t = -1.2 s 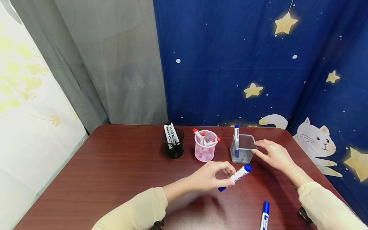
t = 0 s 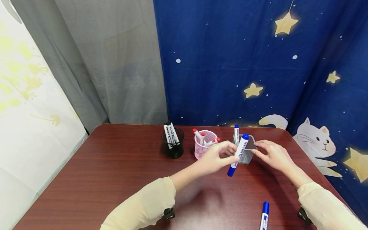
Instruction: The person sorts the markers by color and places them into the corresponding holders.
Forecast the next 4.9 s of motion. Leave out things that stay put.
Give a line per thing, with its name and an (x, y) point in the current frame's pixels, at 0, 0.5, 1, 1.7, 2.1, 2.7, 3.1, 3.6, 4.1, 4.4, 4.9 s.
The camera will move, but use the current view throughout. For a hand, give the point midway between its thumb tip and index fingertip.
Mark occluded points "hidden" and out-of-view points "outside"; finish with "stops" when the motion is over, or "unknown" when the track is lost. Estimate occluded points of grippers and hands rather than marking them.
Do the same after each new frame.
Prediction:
white marker with blue cap: (239, 155) (242, 146) (243, 134) (242, 129) (243, 127) (242, 128) (242, 129) (243, 132) (241, 146) stops
left hand: (236, 156) (238, 147) (240, 135) (240, 129) (241, 127) (241, 128) (240, 130) (241, 132) (245, 129) (257, 154) (261, 214)

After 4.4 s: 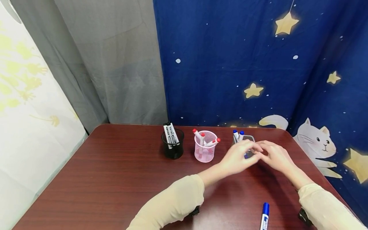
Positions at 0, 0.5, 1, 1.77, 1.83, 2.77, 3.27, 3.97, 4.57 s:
white marker with blue cap: (265, 222) (265, 222) (266, 221) (264, 221) (264, 221) (261, 218) (265, 221) (272, 225) (278, 210)
left hand: (258, 154) (261, 215) outside outside outside outside outside (268, 226) (269, 213)

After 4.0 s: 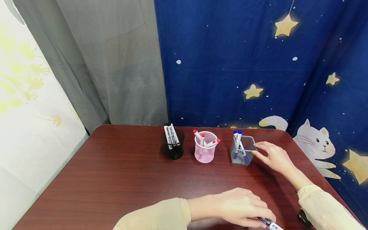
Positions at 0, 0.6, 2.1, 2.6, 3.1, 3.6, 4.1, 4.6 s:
white marker with blue cap: (271, 225) (277, 210) (272, 169) (260, 149) (252, 139) (250, 133) (247, 131) (244, 131)
left hand: (267, 226) (269, 213) (267, 174) (258, 153) (250, 142) (248, 134) (245, 132) (242, 133)

